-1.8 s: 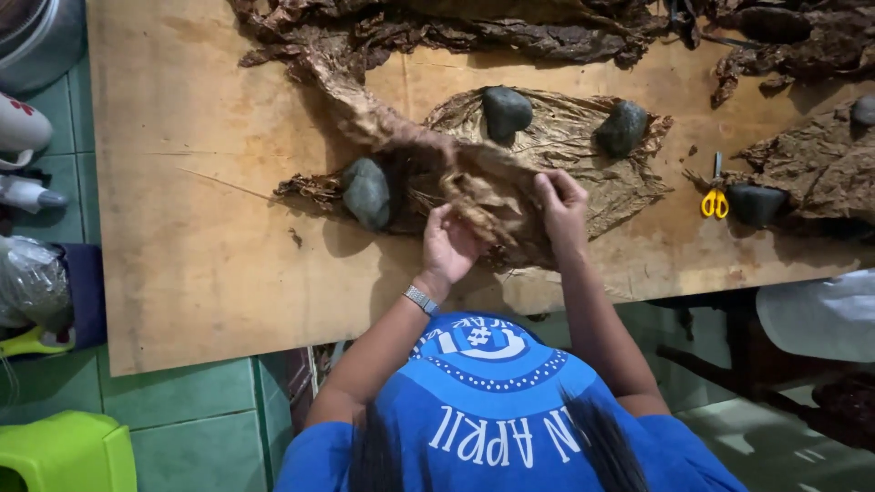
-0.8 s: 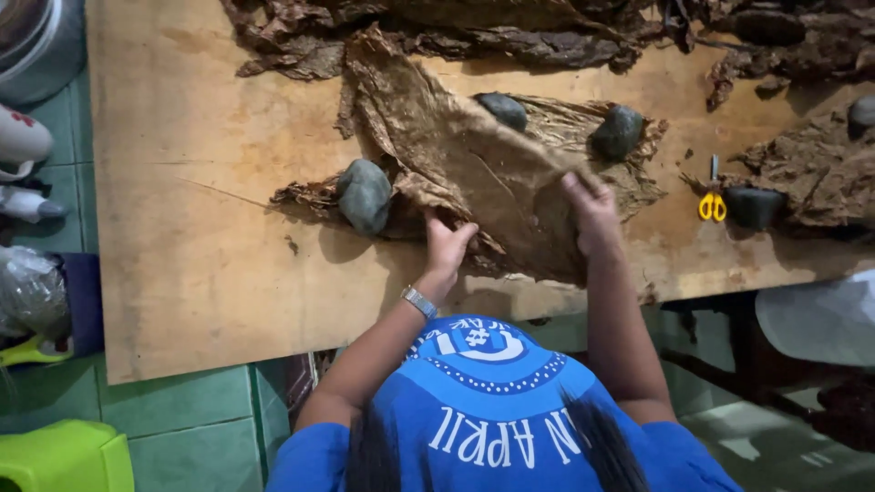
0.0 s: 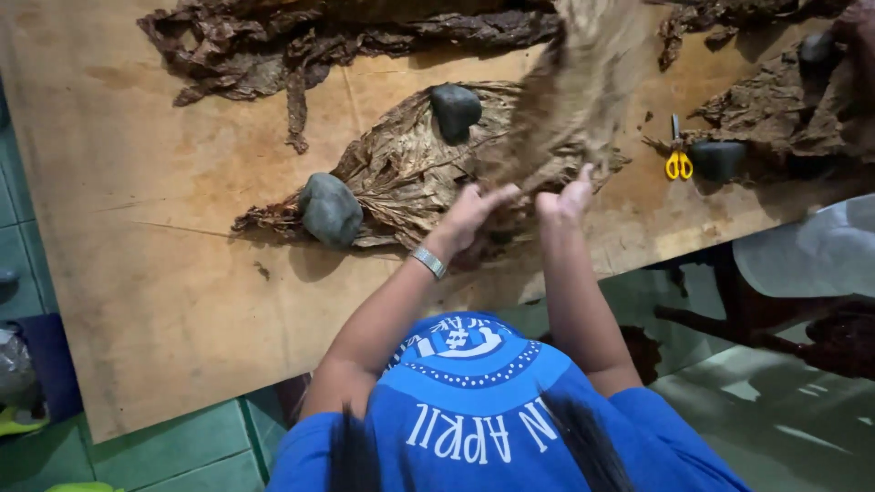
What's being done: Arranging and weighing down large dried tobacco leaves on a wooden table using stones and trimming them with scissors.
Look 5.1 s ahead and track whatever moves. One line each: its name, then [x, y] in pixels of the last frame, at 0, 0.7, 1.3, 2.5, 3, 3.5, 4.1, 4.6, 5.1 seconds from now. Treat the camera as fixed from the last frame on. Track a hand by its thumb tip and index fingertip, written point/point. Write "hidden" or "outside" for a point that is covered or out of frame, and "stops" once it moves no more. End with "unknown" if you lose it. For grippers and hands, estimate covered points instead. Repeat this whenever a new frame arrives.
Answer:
large tan tobacco leaf: [563, 109] [515, 114] [528, 172] [517, 191] [511, 190] [519, 186] [469, 199] [497, 184] [493, 186]
large gray stone: [331, 209] [331, 209] [331, 209] [331, 209] [331, 209] [321, 206] [377, 120] [344, 194] [331, 200]
left hand: [516, 178]/[508, 183] [409, 113]/[409, 109] [426, 159]/[431, 170] [387, 224]/[387, 221] [390, 243]/[366, 220] [405, 249]/[381, 227] [368, 226]/[335, 181] [340, 227]/[303, 182] [327, 243]/[292, 209]
right hand: [588, 159]/[566, 153] [600, 115]/[594, 114] [518, 214]/[525, 211] [375, 174]/[389, 174] [358, 189]/[366, 185] [303, 252]/[295, 183] [392, 89]/[335, 116] [315, 215]/[314, 166] [310, 225]/[299, 170]

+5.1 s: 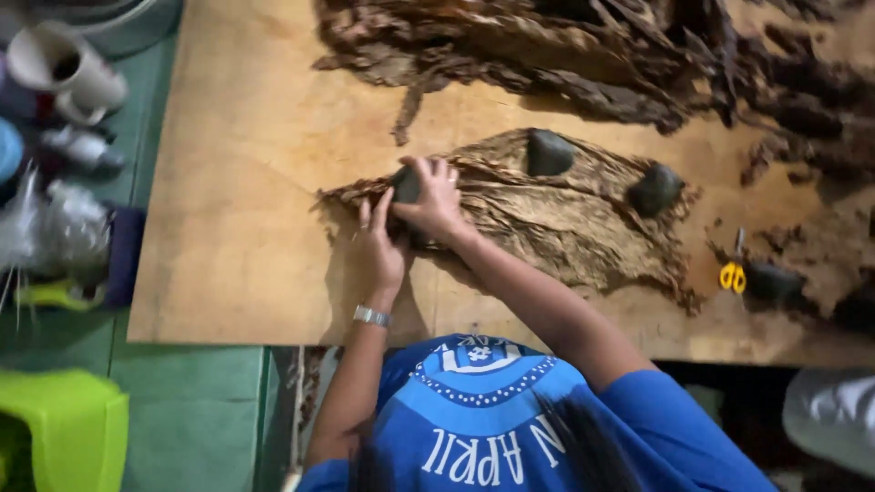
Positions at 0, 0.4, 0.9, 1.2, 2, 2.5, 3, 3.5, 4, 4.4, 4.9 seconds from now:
large tan tobacco leaf: [547, 230] [547, 230] [547, 230] [562, 234] [597, 168] [582, 197] [573, 192] [561, 208] [552, 211] [545, 208] [541, 213]
flat dark stone: hidden hidden hidden hidden [613, 248] [613, 248] [594, 241] [688, 253] [629, 217] [623, 216] [618, 216]
left hand: [406, 232]/[390, 190] [413, 230]/[416, 201] [512, 289]/[539, 246] [518, 261]/[525, 251] [539, 198]/[564, 193] [552, 238]/[565, 228] [562, 218]/[563, 202] [564, 261]/[567, 250] [572, 280]/[573, 284] [570, 255]/[593, 250] [576, 285]/[572, 291]
right hand: [392, 210]/[403, 159] [433, 226]/[459, 171] [594, 285]/[602, 278] [589, 280]/[600, 273] unknown

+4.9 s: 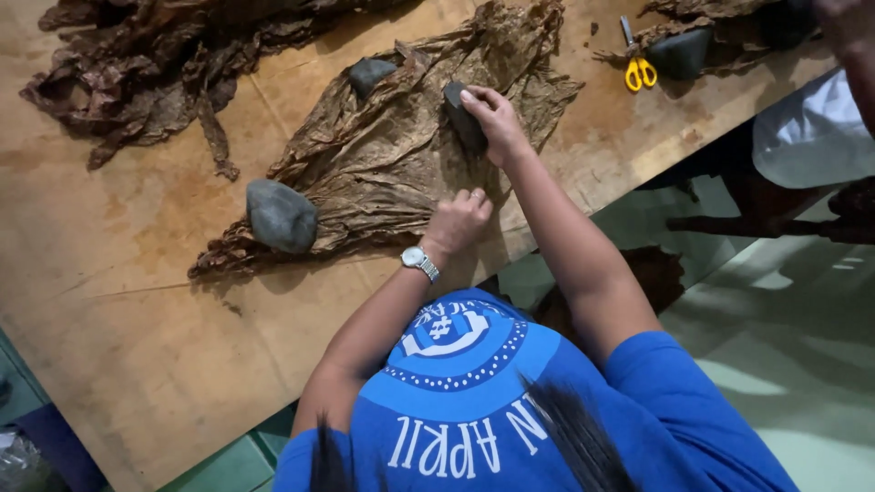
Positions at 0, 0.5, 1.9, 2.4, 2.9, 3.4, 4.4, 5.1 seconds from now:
large tan tobacco leaf: [417, 148] [413, 145] [421, 157] [421, 157] [410, 151] [409, 145] [392, 152] [421, 139]
flat dark stone: [463, 118] [449, 168] [463, 206] stops
angular dark gray stone: [370, 75] [370, 75] [370, 80] [372, 42] [389, 84] [364, 114] [359, 73] [374, 78]
left hand: [479, 203]/[479, 211] [470, 220]/[473, 221] [398, 141]/[370, 104] [392, 126]/[373, 108] [353, 42]/[354, 40] [377, 58]/[372, 54] [298, 93]/[290, 92] [473, 157]/[466, 113]
right hand: [461, 95]/[462, 88] [442, 183]/[450, 139] [381, 98]/[381, 64] [361, 63]/[372, 23] [383, 82]/[385, 54] [353, 130]/[362, 85] [352, 70]/[369, 28] [509, 100]/[523, 100]

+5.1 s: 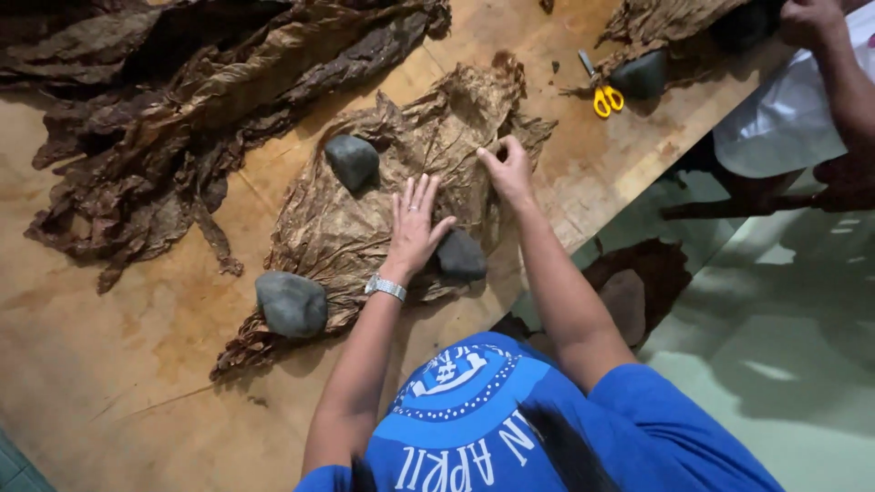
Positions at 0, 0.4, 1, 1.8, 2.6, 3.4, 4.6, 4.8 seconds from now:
large tan tobacco leaf: [403, 198] [407, 194] [406, 194] [411, 189] [398, 192] [398, 192] [387, 206] [389, 195]
rounded dark speckled stone: hidden hidden hidden hidden hidden [475, 66] [517, 100] [475, 126]
left hand: [456, 217]/[442, 177] [458, 220]/[438, 181] [457, 218]/[446, 180] [485, 190]/[478, 154] [508, 188]/[488, 151] [498, 186]/[478, 143] [483, 96]/[473, 90] [492, 92]/[499, 70]
right hand: [481, 149]/[494, 147] [515, 137]/[519, 141] [500, 130]/[510, 118] [557, 70]/[570, 60] [435, 109]/[452, 75] [478, 97]/[441, 67] [504, 158]/[501, 84] [464, 179]/[462, 112]

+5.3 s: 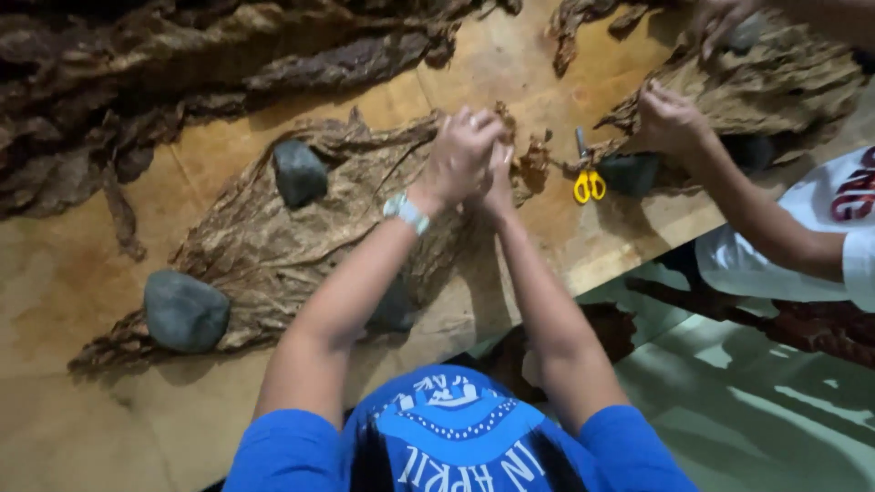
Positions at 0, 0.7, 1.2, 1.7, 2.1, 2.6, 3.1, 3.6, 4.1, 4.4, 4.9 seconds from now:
large tan tobacco leaf: [349, 225] [342, 243] stops
brown tobacco leaf: hidden hidden hidden [244, 45] [244, 45] [215, 30] outside [216, 114] [328, 204] [347, 196] [345, 209]
rounded dark speckled stone: [460, 186] [478, 156] [486, 158] stops
left hand: [495, 156]/[499, 148] [481, 315]/[482, 271] [333, 258]/[293, 226] [337, 262]/[267, 222] [334, 261]/[263, 221] [331, 260]/[260, 221] [337, 258]/[266, 220] [268, 257]/[249, 226] [351, 249]/[330, 221] [332, 230]/[333, 214] [342, 242]/[337, 226]
right hand: [448, 181]/[469, 133] [461, 182]/[490, 121] [364, 195]/[367, 145] [367, 114]/[358, 89] [376, 57]/[377, 11] [346, 75]/[339, 29] outside outside [375, 171]/[367, 170] [386, 192]/[385, 181] [374, 206]/[383, 193]

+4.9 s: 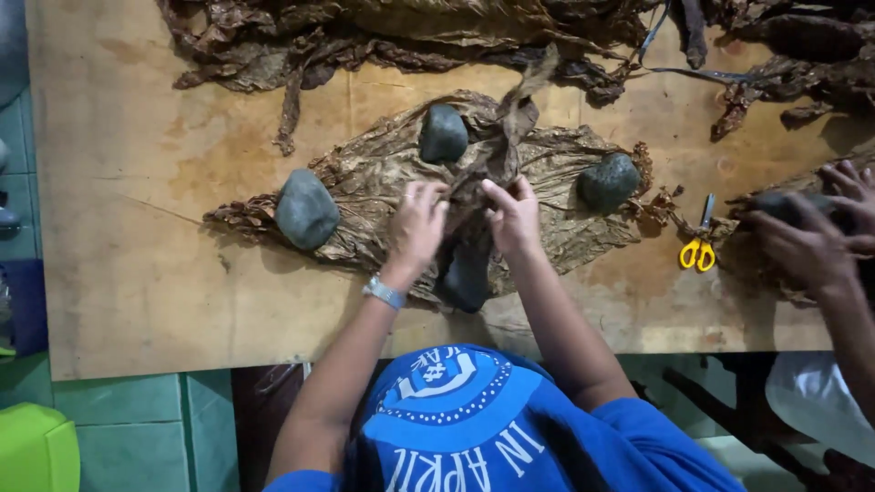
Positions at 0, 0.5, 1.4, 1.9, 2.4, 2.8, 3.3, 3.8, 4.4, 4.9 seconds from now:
brown tobacco leaf: [489, 167] [470, 172] [438, 190] [451, 189] [473, 197] [460, 204] [435, 213] [353, 321] [397, 274] [350, 321]
left hand: [446, 203]/[448, 187] [433, 193]/[439, 183] [399, 161]/[403, 157] [407, 136]/[400, 120] [455, 239]/[427, 203] [423, 242]/[421, 241] [382, 215]/[388, 213] [421, 204]/[430, 193] [413, 251]/[416, 242] [404, 245]/[391, 255]
right hand: [485, 184]/[496, 176] [473, 196]/[463, 181] [458, 188]/[487, 157] [527, 194]/[535, 181] [507, 229]/[531, 197] [469, 235]/[466, 225] [461, 266]/[461, 259] [486, 232]/[489, 227] [454, 244]/[448, 230] [400, 272]/[395, 251]

